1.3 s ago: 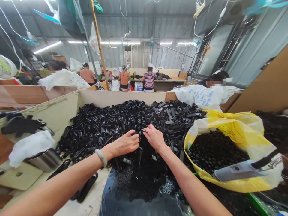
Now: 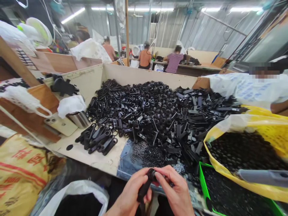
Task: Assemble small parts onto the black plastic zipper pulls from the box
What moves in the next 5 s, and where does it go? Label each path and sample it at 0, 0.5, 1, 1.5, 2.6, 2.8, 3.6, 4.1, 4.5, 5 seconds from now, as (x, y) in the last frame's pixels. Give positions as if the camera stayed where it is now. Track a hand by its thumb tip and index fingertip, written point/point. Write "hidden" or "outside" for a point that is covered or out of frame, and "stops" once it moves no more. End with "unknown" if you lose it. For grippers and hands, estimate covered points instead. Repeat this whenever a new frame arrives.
black plastic zipper pull: (146, 185) (148, 181) (150, 184) (151, 184) (141, 183) (141, 184) (134, 173) (135, 165) (127, 170) (131, 170)
thin metal pin tool: hidden hidden hidden hidden (153, 171) hidden hidden hidden (141, 167) (154, 166)
small black round insert: (153, 174) (153, 177) (154, 181) hidden hidden hidden hidden hidden hidden hidden
left hand: (149, 175)/(155, 172) (154, 186)/(157, 179) (158, 184)/(160, 187) (157, 183)/(160, 185) (147, 190)/(146, 183) (146, 189)/(143, 180) (138, 175)/(138, 176) (136, 165)/(136, 170) (138, 169)/(134, 176) (142, 169)/(139, 175)
right hand: (156, 174)/(152, 172) (156, 178)/(152, 174) (158, 185)/(155, 179) (158, 187)/(157, 179) (145, 176)/(140, 174) (144, 182)/(140, 175) (151, 177)/(147, 171) (148, 167)/(145, 170) (143, 164)/(142, 170) (143, 168)/(142, 170)

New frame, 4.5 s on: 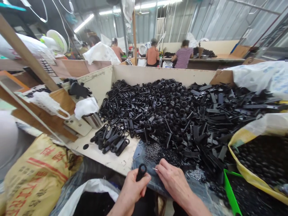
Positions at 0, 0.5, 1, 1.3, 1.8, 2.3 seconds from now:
black plastic zipper pull: (141, 172) (145, 173) (147, 175) (151, 175) (161, 177) (162, 180)
thin metal pin tool: (155, 169) (169, 170) (171, 177) hidden hidden hidden
tiny metal spring: hidden (156, 174) (157, 177) (161, 180) (169, 179) hidden
left hand: (153, 172)/(148, 178) (157, 172)/(153, 178) (159, 174)/(154, 180) (162, 176)/(158, 183) (172, 180)/(166, 182) (172, 190)/(171, 182)
right hand: (157, 167)/(156, 173) (158, 172)/(156, 173) (159, 177)/(157, 179) (164, 182)/(161, 184) (171, 182)/(170, 183) (175, 177)/(173, 178)

